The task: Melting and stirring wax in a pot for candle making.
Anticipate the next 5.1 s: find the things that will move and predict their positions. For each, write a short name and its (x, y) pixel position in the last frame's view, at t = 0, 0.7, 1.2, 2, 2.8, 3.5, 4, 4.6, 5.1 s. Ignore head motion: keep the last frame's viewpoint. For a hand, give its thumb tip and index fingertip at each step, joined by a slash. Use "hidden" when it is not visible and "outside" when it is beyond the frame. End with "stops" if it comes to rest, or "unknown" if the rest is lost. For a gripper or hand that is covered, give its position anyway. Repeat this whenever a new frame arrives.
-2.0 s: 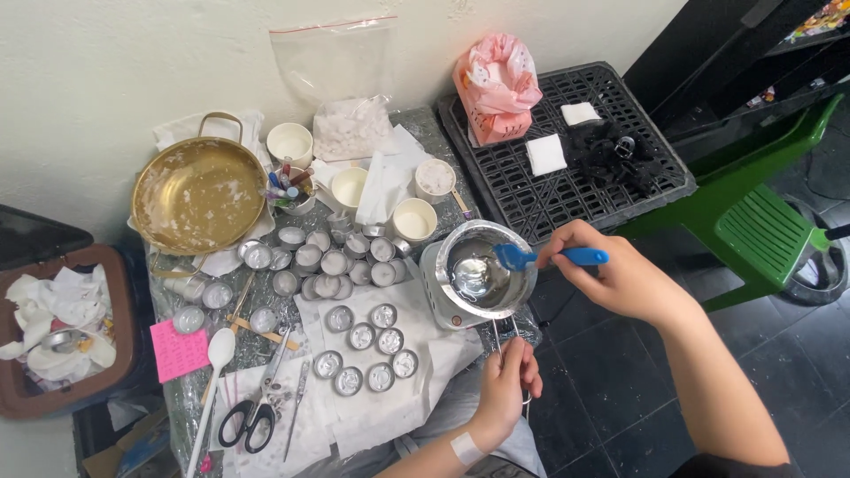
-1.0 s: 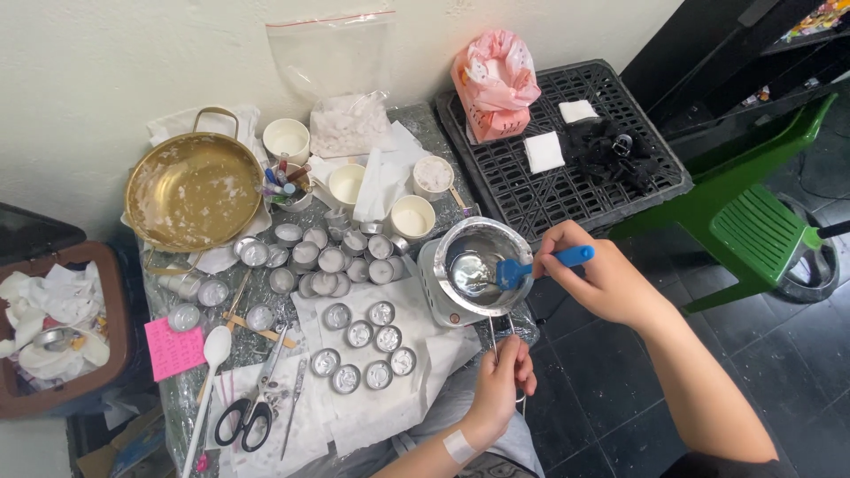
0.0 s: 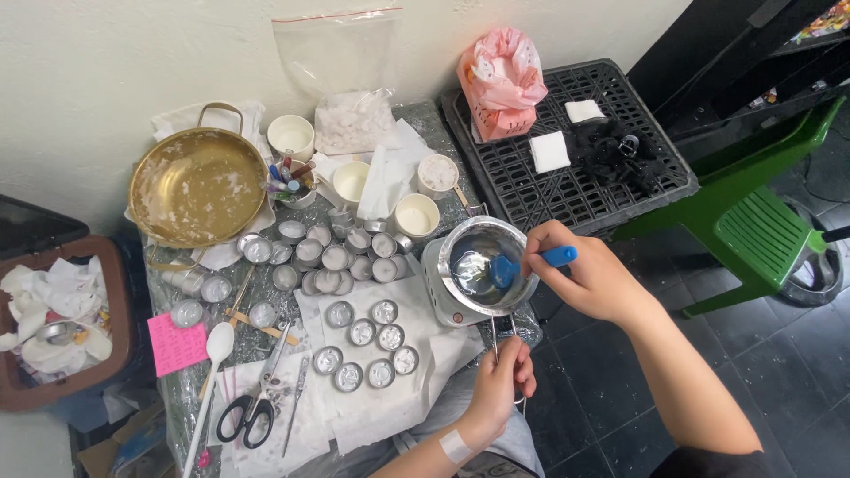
blue silicone spatula: (531, 263) (534, 268) (548, 270) (540, 267) (549, 257) (517, 297) (505, 299) (535, 269) (528, 280)
right hand: (531, 261)/(532, 251) (542, 267)/(543, 255) (548, 261)/(553, 251) (545, 257)/(549, 252) (553, 279)/(546, 258) (531, 345)/(510, 320) (513, 354)/(494, 326) (545, 304)/(539, 289) (537, 316)/(530, 297)

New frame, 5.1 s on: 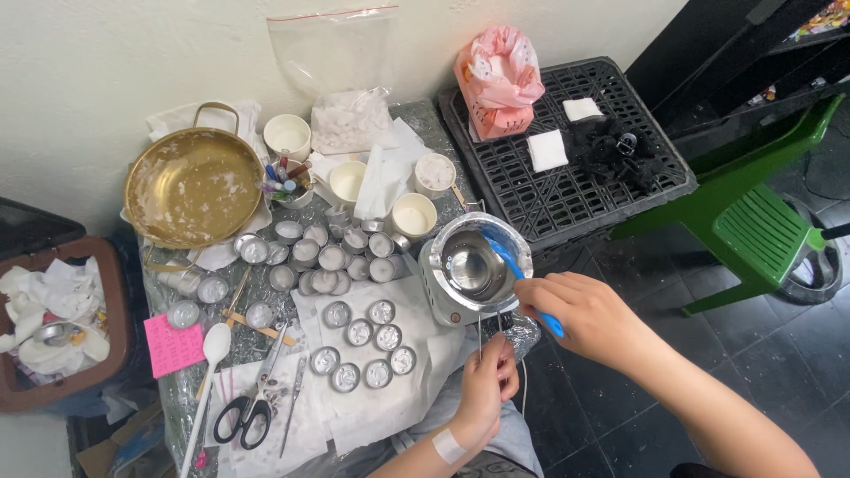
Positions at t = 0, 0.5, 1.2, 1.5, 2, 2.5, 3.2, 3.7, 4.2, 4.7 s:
blue silicone spatula: (523, 281) (536, 273) (522, 288) (516, 284) (521, 275) (533, 283) (541, 293) (568, 285) (582, 285) (583, 284)
left hand: (499, 335)/(502, 362) (498, 333)/(501, 362) (498, 334)/(498, 362) (496, 334)/(497, 363) (495, 336)/(496, 364) (495, 337)/(493, 366) (489, 347)/(495, 369) (487, 362)/(489, 356) stops
right hand: (532, 317)/(525, 299) (540, 298)/(541, 278) (517, 293)/(527, 285) (519, 283)/(524, 281) (531, 266)/(531, 268) (547, 267)/(543, 274) (561, 309)/(560, 300) (613, 302)/(602, 293) (641, 299)/(623, 295) (640, 298)/(624, 295)

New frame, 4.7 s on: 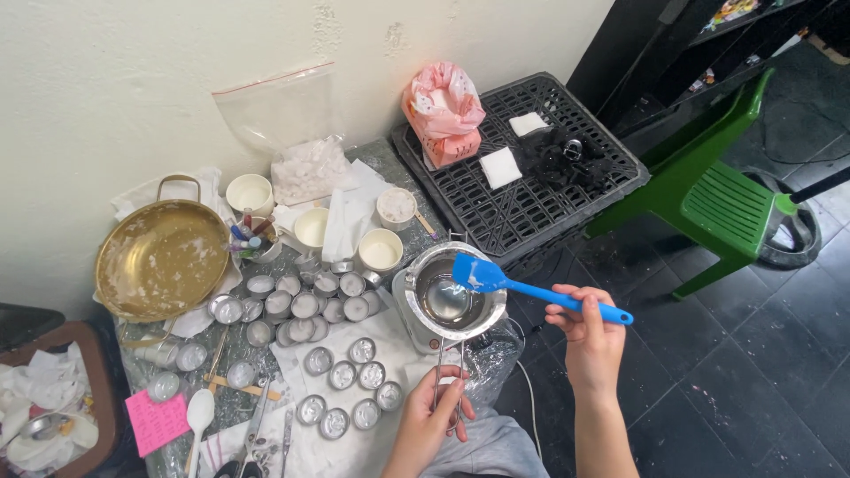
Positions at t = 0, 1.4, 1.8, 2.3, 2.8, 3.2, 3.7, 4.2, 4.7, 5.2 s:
blue silicone spatula: (538, 292) (494, 280) (487, 272) (488, 307) (467, 303) (494, 296) (475, 302) (493, 315) (453, 282) (479, 295)
left hand: (458, 384)/(466, 378) (450, 358)/(465, 374) (453, 359)/(457, 379) (454, 359)/(457, 380) (454, 360)/(457, 381) (452, 361)/(456, 382) (455, 361)/(456, 382) (450, 361)/(453, 381) (471, 357)/(475, 383) (465, 362)/(468, 387)
right hand: (592, 297)/(577, 296) (505, 281)/(509, 273) (490, 282)/(489, 272) (493, 304)/(495, 302) (488, 312)/(484, 309) (504, 300)/(511, 299) (493, 305)/(497, 298) (517, 303)/(518, 310) (458, 301)/(454, 284) (483, 292)/(484, 289)

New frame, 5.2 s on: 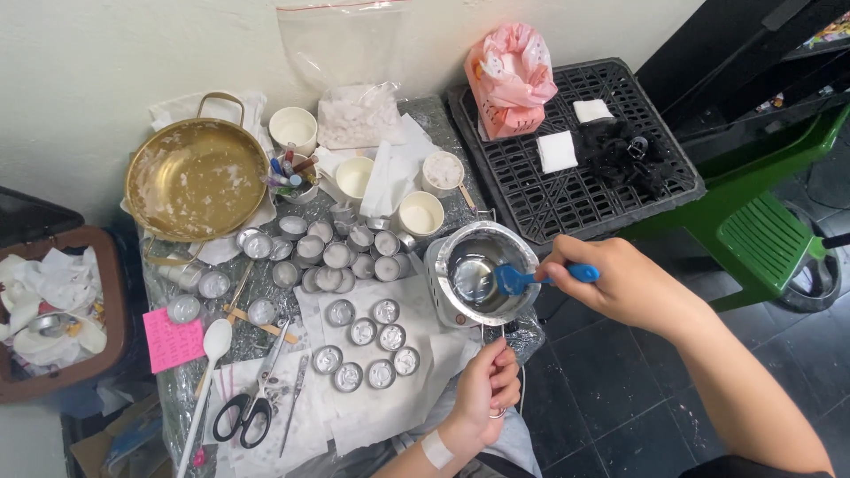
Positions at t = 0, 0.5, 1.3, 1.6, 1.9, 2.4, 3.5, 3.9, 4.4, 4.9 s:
blue silicone spatula: (542, 276) (540, 293) (560, 297) (549, 298) (564, 284) (566, 291) (541, 281) (516, 293) (535, 314) (555, 330)
steel melting pot with wire handle: (486, 274) (486, 270) (491, 263) stops
left hand: (499, 339)/(497, 365) (497, 334)/(496, 360) (474, 324)/(494, 340) (453, 305)/(481, 330) (433, 308)/(434, 298) (429, 308)/(416, 278) (429, 317)/(419, 281) stops
right hand: (548, 274)/(547, 271) (559, 275)/(546, 288) (597, 323)/(592, 323) (563, 333)/(565, 332) (606, 315)/(598, 311) (631, 311)/(612, 317) (562, 296)/(560, 289) (536, 326)/(535, 319) (577, 340)/(562, 333) (606, 372)/(592, 358)

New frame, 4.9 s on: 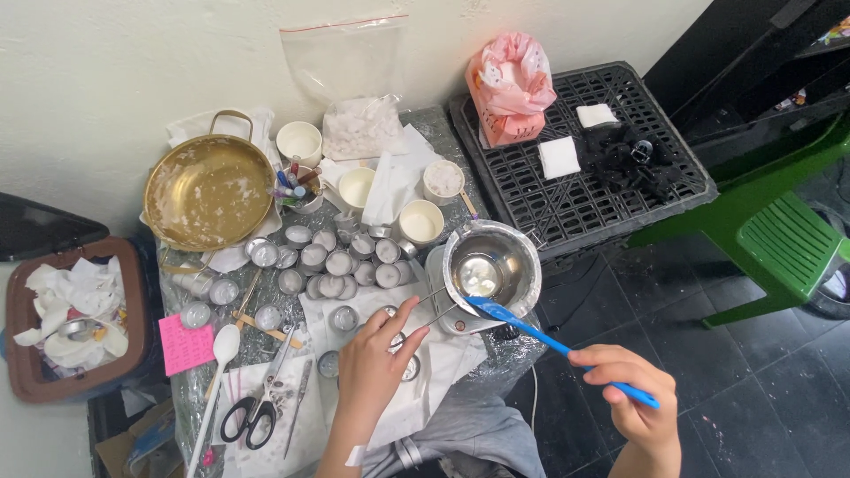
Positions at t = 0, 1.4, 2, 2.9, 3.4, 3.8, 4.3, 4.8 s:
blue silicone spatula: (552, 344) (589, 312) (580, 290) (540, 302) (535, 295) (534, 308) (543, 306) (536, 295)
left hand: (426, 332)/(415, 297) (434, 337)/(421, 305) (435, 340)/(424, 305) (439, 343)/(424, 307) (431, 338)/(420, 295) stops
right hand: (603, 388)/(591, 374) (656, 332)/(634, 324) (616, 301)/(622, 302) (573, 308)/(578, 304) (560, 308)/(565, 302) (564, 314)/(570, 309) (578, 308)/(579, 308) (565, 302)/(565, 305)

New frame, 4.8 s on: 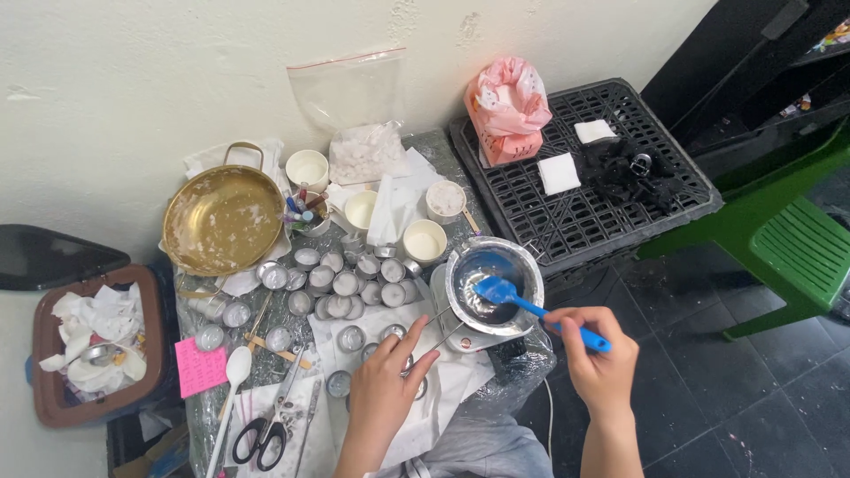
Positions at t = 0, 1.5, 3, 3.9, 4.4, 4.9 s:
blue silicone spatula: (538, 311) (543, 320) (511, 315) (529, 311) (508, 324) (532, 328)
left hand: (436, 356)/(425, 317) (399, 335)/(394, 330) (579, 395)/(571, 365) (572, 406)/(573, 393) (571, 401)/(571, 381) (567, 411)/(550, 413)
right hand: (566, 316)/(567, 320) (567, 335)/(568, 328) (509, 357)/(507, 342) (537, 346)/(529, 334) (514, 362)/(517, 336) (543, 340)/(550, 323)

